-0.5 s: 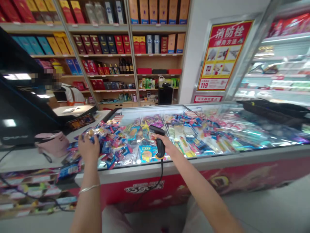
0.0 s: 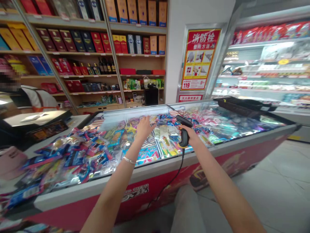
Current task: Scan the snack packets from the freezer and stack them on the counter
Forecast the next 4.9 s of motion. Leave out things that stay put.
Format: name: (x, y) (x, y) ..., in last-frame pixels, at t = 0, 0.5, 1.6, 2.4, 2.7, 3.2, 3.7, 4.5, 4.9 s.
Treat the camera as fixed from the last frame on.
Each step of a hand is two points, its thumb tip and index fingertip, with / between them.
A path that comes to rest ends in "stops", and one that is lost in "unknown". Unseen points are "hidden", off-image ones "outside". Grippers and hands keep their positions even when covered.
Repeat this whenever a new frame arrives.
black and yellow barcode scanner: (184, 131) (183, 125) (170, 127) (171, 127) (170, 121) (128, 133) (125, 142) (177, 120) (172, 127)
clear yellow snack packet: hidden hidden (150, 124) (153, 121) (144, 120) (65, 140) stops
right hand: (179, 126)/(180, 127) (181, 120)/(180, 122) (167, 125)/(165, 127) (168, 125)/(165, 125) (166, 119)/(163, 119) (126, 128)/(122, 129) (122, 136)/(120, 140) (173, 117)/(173, 118) (169, 123)/(170, 125)

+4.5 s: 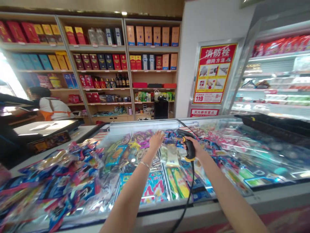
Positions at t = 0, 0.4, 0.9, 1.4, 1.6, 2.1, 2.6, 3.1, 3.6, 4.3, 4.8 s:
black and yellow barcode scanner: (188, 143) (182, 150) (180, 144) (158, 158) (158, 158) (158, 160) (157, 154) (119, 157) (97, 179) (122, 161) (196, 162)
clear yellow snack packet: hidden (160, 135) (148, 144) (134, 141) (133, 141) (134, 142) (132, 140) (55, 145) (53, 158) (54, 152) hidden
left hand: (161, 136)/(161, 131) (164, 139)/(163, 136) (147, 150)/(150, 146) (138, 142)/(136, 139) (137, 142)/(135, 140) (138, 142)/(136, 141) (136, 140)/(134, 139) (58, 146)/(45, 141) (46, 157)/(46, 157) (69, 147)/(67, 145) (148, 146)/(148, 140)
right hand: (184, 137)/(184, 139) (178, 144)/(179, 147) (176, 139)/(174, 140) (154, 153)/(153, 155) (153, 154)/(152, 156) (153, 156)/(152, 158) (154, 150)/(153, 155) (114, 151)/(112, 154) (90, 170)/(91, 176) (115, 157)/(116, 161) (189, 154)/(190, 157)

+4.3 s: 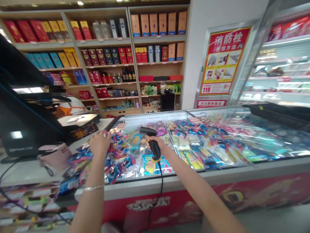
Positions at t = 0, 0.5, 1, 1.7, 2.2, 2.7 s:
black and yellow barcode scanner: (152, 141) (209, 141) (216, 146) (216, 148) (212, 146) (203, 144)
blue and pink snack packet: hidden hidden (181, 134) (181, 135) (178, 131) (174, 127)
left hand: (110, 132)/(106, 132) (167, 132)/(166, 128) (174, 132)/(171, 126) (179, 136)/(175, 133) unknown
right hand: (147, 138)/(148, 141) (203, 136)/(204, 138) (211, 141)/(212, 142) (211, 143)/(211, 145) (207, 141)/(208, 143) (196, 139)/(198, 141)

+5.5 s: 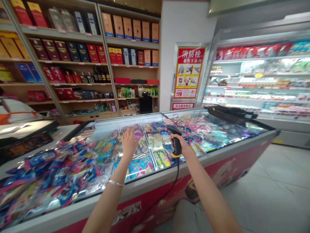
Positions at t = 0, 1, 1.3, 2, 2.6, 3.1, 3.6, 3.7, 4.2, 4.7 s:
black and yellow barcode scanner: (175, 140) (188, 145) (188, 145) (154, 139) (146, 143) (146, 143) (146, 142) (144, 143) (110, 151) (114, 153)
blue and pink snack packet: hidden (162, 130) (160, 135) (130, 134) (125, 137) (122, 137) (122, 136) (121, 134) (60, 150) hidden
left hand: (139, 136)/(134, 127) (166, 136)/(162, 133) (163, 141)/(161, 135) (129, 132)/(134, 136) (128, 135)/(127, 134) (126, 134)/(125, 134) (127, 134)/(126, 134) (125, 133)/(125, 135) (75, 153)/(70, 146) (74, 161)/(68, 150)
right hand: (171, 135)/(172, 137) (184, 140)/(185, 143) (184, 141)/(185, 144) (151, 135)/(151, 138) (144, 140)/(142, 143) (145, 141)/(141, 143) (144, 139)/(141, 144) (142, 137)/(139, 142) (107, 147)/(105, 150) (111, 148)/(107, 152)

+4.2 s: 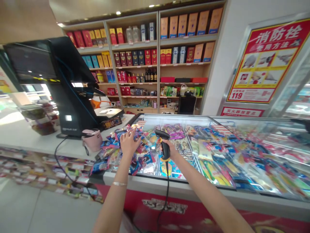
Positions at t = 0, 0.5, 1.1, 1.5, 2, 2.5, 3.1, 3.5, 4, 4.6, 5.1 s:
black and yellow barcode scanner: (164, 144) (166, 146) (202, 142) (259, 153) (255, 164) (254, 167) (257, 168) (258, 167) (257, 167) (257, 168) (256, 165)
blue and pink snack packet: hidden hidden hidden hidden (212, 143) (211, 143) (212, 144) (217, 149) (217, 145) (217, 142) (213, 140)
left hand: (140, 137)/(137, 130) (139, 143)/(137, 133) (165, 132)/(161, 120) (211, 142)/(212, 130) (212, 151)/(216, 144) (209, 138)/(210, 139) (213, 146)/(210, 144) (221, 155)/(216, 146) (218, 149)/(218, 140) (217, 146)/(218, 140) (216, 144)/(217, 138)
right hand: (163, 140)/(160, 142) (164, 141)/(160, 143) (199, 136)/(196, 136) (253, 147)/(247, 146) (252, 155)/(248, 159) (253, 161)/(240, 160) (257, 164)/(245, 162) (258, 164)/(246, 161) (258, 165)/(246, 161) (258, 166)/(248, 164) (259, 163)/(246, 160)

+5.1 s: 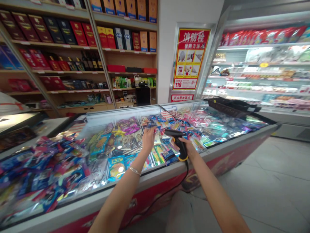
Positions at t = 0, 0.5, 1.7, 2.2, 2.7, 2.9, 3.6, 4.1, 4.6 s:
black and yellow barcode scanner: (178, 142) (141, 142) (103, 156) (160, 141) (191, 138) (186, 139) (185, 139) (176, 133) (161, 137)
blue and pink snack packet: (153, 129) (48, 149) (48, 150) hidden hidden hidden hidden hidden hidden
blue and pink snack packet: hidden hidden hidden hidden hidden hidden (167, 135) (137, 129) (118, 131)
left hand: (155, 133)/(156, 127) (59, 149)/(56, 141) (62, 154)/(63, 143) (120, 137)/(115, 126) (165, 132)/(164, 124) (166, 135)/(168, 129) (168, 137)/(167, 133) (139, 126)/(139, 124) (119, 129)/(118, 128)
right hand: (179, 140)/(173, 140) (141, 135)/(134, 139) (98, 153)/(98, 153) (156, 137)/(155, 136) (187, 132)/(188, 134) (183, 133)/(184, 135) (183, 133)/(183, 135) (172, 128)/(173, 130) unknown

